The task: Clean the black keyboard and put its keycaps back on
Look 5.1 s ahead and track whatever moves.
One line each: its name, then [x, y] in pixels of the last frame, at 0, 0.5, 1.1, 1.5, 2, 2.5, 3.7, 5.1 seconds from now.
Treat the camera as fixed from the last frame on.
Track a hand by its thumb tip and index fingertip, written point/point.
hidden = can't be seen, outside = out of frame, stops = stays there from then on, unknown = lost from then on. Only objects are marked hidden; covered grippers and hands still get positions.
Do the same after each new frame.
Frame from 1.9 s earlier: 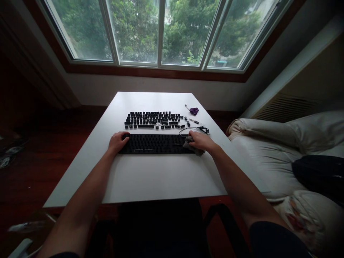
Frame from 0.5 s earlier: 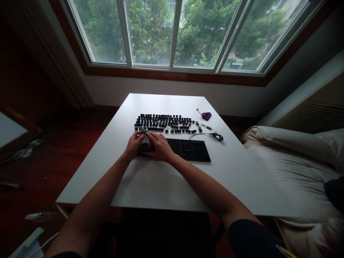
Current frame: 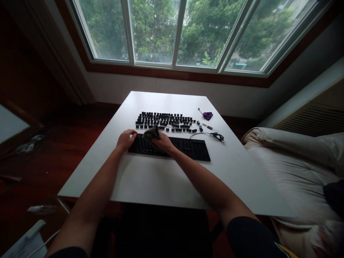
grey cleaning cloth: [152, 134] [136, 137] [143, 144] [175, 145] [203, 145] [139, 141] hidden [194, 153]
right hand: [152, 140]/[151, 135] [136, 142]/[136, 140] [149, 147]/[147, 146] [177, 151]/[179, 147] [203, 150]/[203, 148] [142, 147]/[140, 144] unknown

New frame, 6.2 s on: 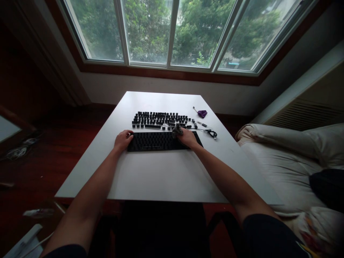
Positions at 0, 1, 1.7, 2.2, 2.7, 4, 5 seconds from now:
black keyboard: [165, 141] [164, 148] [169, 150] stops
grey cleaning cloth: [178, 131] [176, 134] [138, 137] [189, 143] [200, 136] hidden [144, 150]
left hand: [132, 136]/[133, 133] [131, 136]/[134, 135] [135, 140]/[135, 135] [136, 140]/[135, 136] [135, 140]/[136, 136] [135, 143]/[137, 136] [136, 139]/[137, 138]
right hand: [178, 135]/[179, 134] [177, 138]/[176, 136] [143, 138]/[141, 137] [194, 145]/[189, 145] [202, 140]/[199, 139] unknown

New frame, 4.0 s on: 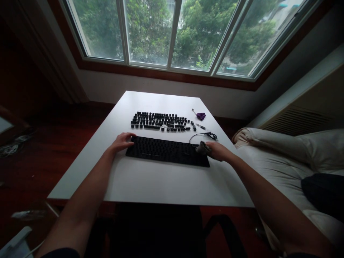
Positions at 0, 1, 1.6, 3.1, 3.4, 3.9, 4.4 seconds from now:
grey cleaning cloth: hidden [143, 151] hidden [209, 156] [154, 154] [137, 158] [185, 159]

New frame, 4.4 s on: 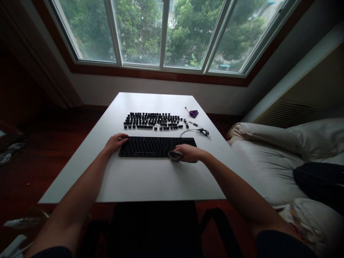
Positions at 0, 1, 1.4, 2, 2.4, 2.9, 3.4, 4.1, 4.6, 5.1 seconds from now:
grey cleaning cloth: [175, 155] [174, 144] [158, 145] [140, 143] [190, 117] [204, 112] [199, 114] stops
small black keycap: [125, 127] [125, 127] [125, 127] [125, 127] [125, 127] [125, 127] [125, 127] [124, 125] [123, 126] [123, 143]
left hand: [128, 139]/[129, 137] [131, 139]/[130, 136] [131, 139]/[129, 136] [131, 139]/[129, 136] [128, 135]/[127, 136] [118, 118]/[119, 120] [121, 121]/[121, 122] [125, 126]/[126, 124] [124, 127]/[125, 125] [122, 142]/[124, 140]
right hand: [179, 159]/[177, 159] [180, 144]/[175, 142] [164, 147]/[158, 144] [145, 145]/[140, 142] [188, 116]/[190, 114] [202, 112]/[202, 115] [200, 116]/[200, 118] [144, 148]/[142, 138] stops

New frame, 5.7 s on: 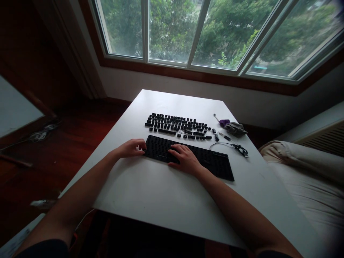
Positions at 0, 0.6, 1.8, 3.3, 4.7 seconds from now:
black keyboard: [188, 157] [187, 157] [188, 157] [190, 158] [184, 148]
left hand: [144, 153]/[144, 151] [145, 154]/[144, 151] [149, 148]/[150, 145] [160, 150]/[165, 140] [145, 137]/[150, 135]
right hand: [170, 164]/[168, 151] [170, 164]/[168, 151] [158, 152]/[158, 152] [163, 151]/[160, 146] [158, 144]/[157, 141]

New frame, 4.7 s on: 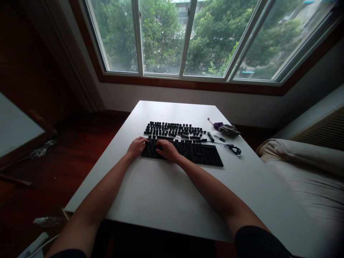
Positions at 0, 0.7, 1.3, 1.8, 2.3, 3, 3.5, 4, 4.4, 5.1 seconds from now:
right hand: [157, 149]/[156, 147] [156, 147]/[155, 145] [153, 148]/[152, 145] [147, 152]/[147, 150] [143, 153]/[145, 152] stops

